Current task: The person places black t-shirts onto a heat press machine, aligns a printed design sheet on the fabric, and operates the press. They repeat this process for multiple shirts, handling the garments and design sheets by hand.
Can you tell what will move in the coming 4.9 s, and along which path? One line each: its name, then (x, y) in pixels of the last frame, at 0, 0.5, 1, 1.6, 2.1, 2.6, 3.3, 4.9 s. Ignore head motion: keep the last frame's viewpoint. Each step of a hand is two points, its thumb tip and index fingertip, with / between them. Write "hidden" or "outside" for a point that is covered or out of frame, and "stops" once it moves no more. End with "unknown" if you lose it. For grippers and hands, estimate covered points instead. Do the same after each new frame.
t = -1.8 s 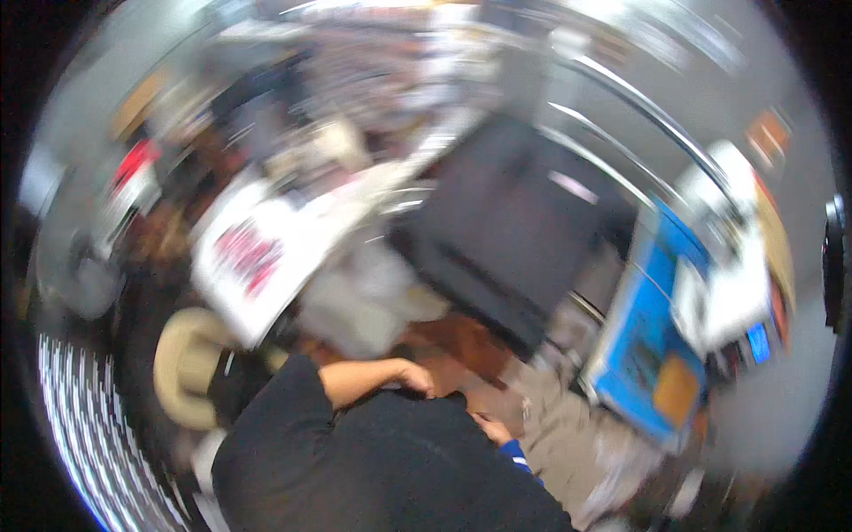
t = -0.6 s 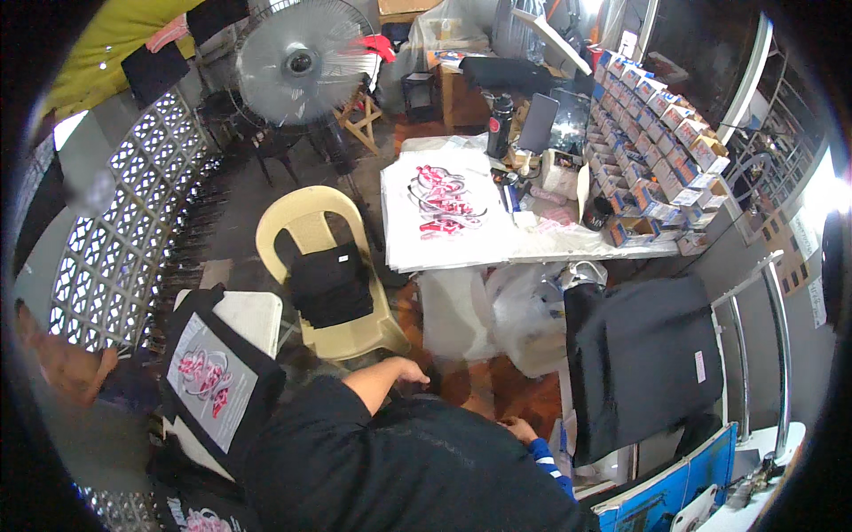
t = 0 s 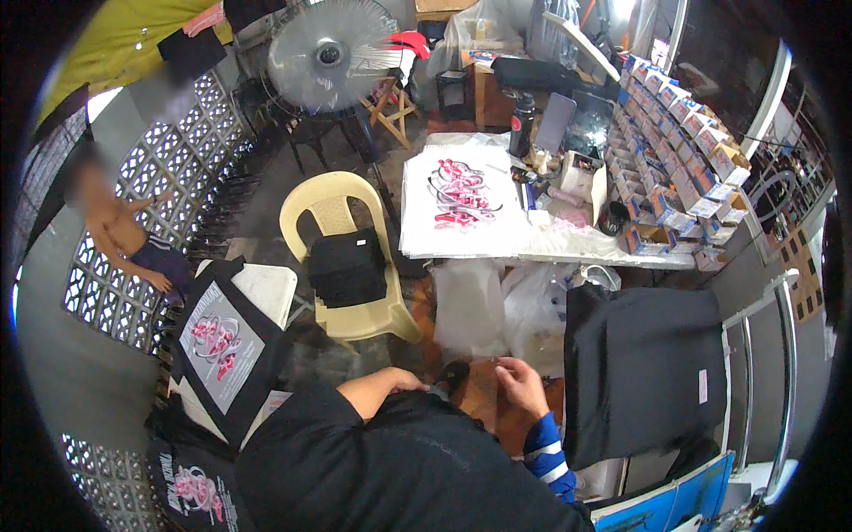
black t-shirt: (644, 372) (644, 372) (644, 372) (647, 352) (674, 342) (683, 365) (655, 394) outside
left hand: (432, 390)/(416, 398) (372, 148)/(422, 141) (480, 218)/(505, 232) (554, 311)/(554, 328) (572, 284)/(573, 284) (696, 295)/(696, 327) (648, 377)/(662, 368) (605, 498)/(618, 497)
right hand: (499, 370)/(500, 362) (653, 357)/(662, 359) (625, 358)/(641, 358) (620, 360)/(638, 358) (581, 311)/(594, 296) (641, 332)/(647, 326) (685, 366)/(686, 371) unknown

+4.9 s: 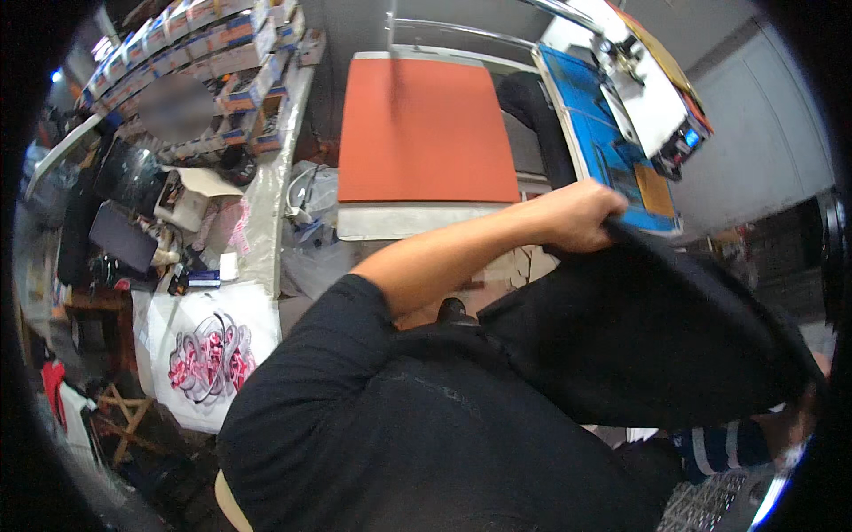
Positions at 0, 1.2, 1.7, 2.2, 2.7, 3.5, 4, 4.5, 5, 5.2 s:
black t-shirt: (652, 332) (452, 242) (453, 248) (434, 231) (423, 132) (419, 146) (421, 137) (427, 149) stops
left hand: (602, 236)/(604, 222) (319, 228)/(312, 211) (297, 221)/(294, 211) (273, 202)/(277, 196) (313, 50)/(305, 50) (411, 76)/(409, 64) (353, 153)/(333, 140) (313, 196)/(311, 199) (319, 204)/(322, 205) (320, 199)/(323, 200)
right hand: (797, 383)/(807, 365) (602, 222)/(594, 210) (598, 226)/(595, 219) (590, 208)/(587, 204) (534, 50)/(537, 52) (425, 80)/(432, 66) (487, 160)/(503, 154) (519, 205)/(520, 207) (509, 132)/(506, 126) (518, 172)/(512, 175)

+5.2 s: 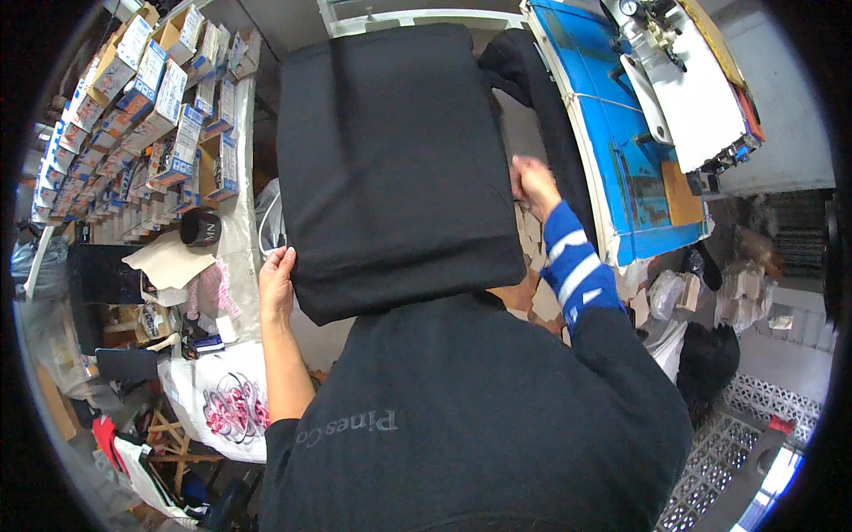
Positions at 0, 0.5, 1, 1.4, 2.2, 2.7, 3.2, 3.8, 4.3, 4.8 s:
black t-shirt: (394, 169) (404, 183) (393, 183) (391, 172) (390, 158) (387, 156) (389, 148) (382, 160) (384, 155) (388, 157)
left hand: (291, 251)/(295, 249) (277, 261)/(286, 258) (279, 262)/(290, 255) (305, 262)/(316, 260) (281, 107)/(273, 110) (275, 69)/(266, 76) (324, 66)/(322, 63) (266, 95)/(266, 100) (266, 86)/(267, 98) (268, 145)/(271, 147)
right hand: (516, 163)/(509, 165) (531, 223)/(527, 224) (537, 226)/(528, 222) (525, 229)/(511, 232) (484, 50)/(479, 56) (467, 35)/(476, 38) (413, 49)/(425, 46) (477, 53)/(481, 59) (487, 53)/(488, 61) (492, 99)/(495, 105)

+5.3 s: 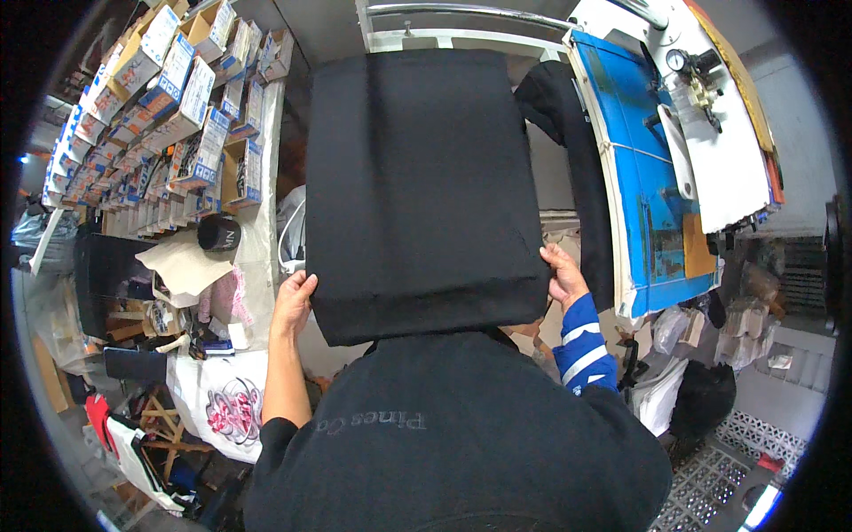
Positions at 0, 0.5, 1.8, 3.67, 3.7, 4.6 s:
black t-shirt: (423, 197) (429, 206) (440, 181) (420, 193) stops
printed design transfer sheet: (226, 406) (226, 406) (246, 420) (418, 186) (418, 184) (422, 164)
left hand: (315, 276)/(320, 274) (303, 284)/(308, 277) (285, 364)/(264, 369) (388, 246)/(376, 211) (387, 244)/(375, 210) (388, 182)/(384, 158)
right hand: (543, 248)/(536, 246) (554, 258)/(546, 253) (534, 181)/(546, 171) (489, 242)/(501, 214) stops

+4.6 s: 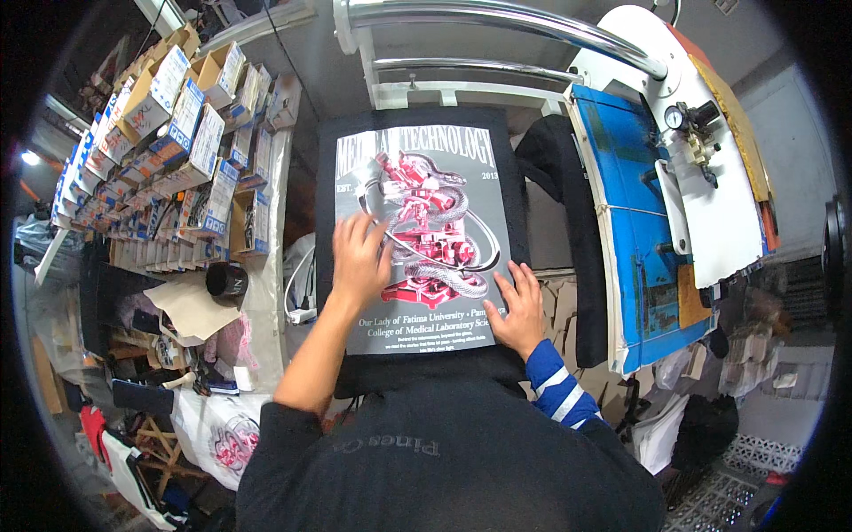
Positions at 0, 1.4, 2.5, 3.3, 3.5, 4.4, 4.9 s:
left hand: (389, 246)/(385, 223) (349, 249)/(345, 236) (357, 263)/(354, 246) (400, 144)/(406, 131) (385, 129)/(387, 122) (305, 161)/(307, 159) (309, 188)/(307, 187)
right hand: (488, 304)/(498, 276) (491, 296)/(500, 271) (491, 296)/(500, 272) (490, 298)/(499, 275) (505, 231)/(508, 228) (518, 135)/(512, 136) (526, 165)/(532, 163)

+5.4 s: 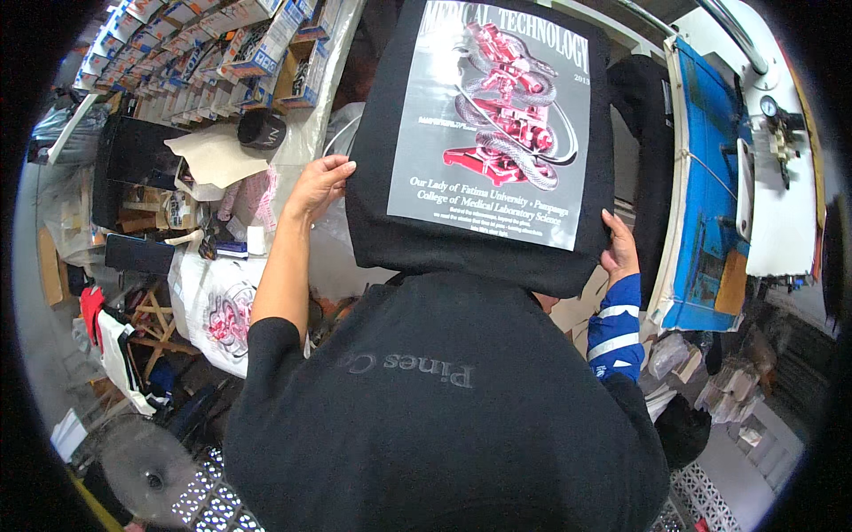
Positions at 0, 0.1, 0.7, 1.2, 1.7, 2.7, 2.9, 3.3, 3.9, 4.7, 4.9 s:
printed design transfer sheet: (495, 120) (495, 120) (495, 120) (499, 128) (501, 138) (473, 180) (471, 224) (395, 399) (395, 399) hidden hidden
blue and white heat press head: (739, 186) (739, 186) (739, 186) (739, 186) (739, 186) (716, 163) (723, 158) (718, 145) (627, 138) (551, 168) (601, 182)
left hand: (351, 164)/(355, 162) (346, 165)/(349, 161) (343, 166)/(347, 155) (398, 210)/(401, 200) (398, 210)/(402, 201) (491, 226)/(496, 212) (498, 227)/(503, 213) (363, 277)/(362, 268) (368, 313)/(365, 311) (452, 306)/(448, 295) (540, 294)/(533, 290)
right hand: (604, 211)/(594, 205) (608, 214)/(600, 205) (611, 218)/(606, 209) (554, 232)/(567, 219) (553, 232)/(566, 220) (747, 248)/(747, 252) (751, 233)/(749, 239) (740, 214)/(738, 229) (620, 216)/(735, 215) (493, 223)/(598, 160) (664, 252)/(678, 233)

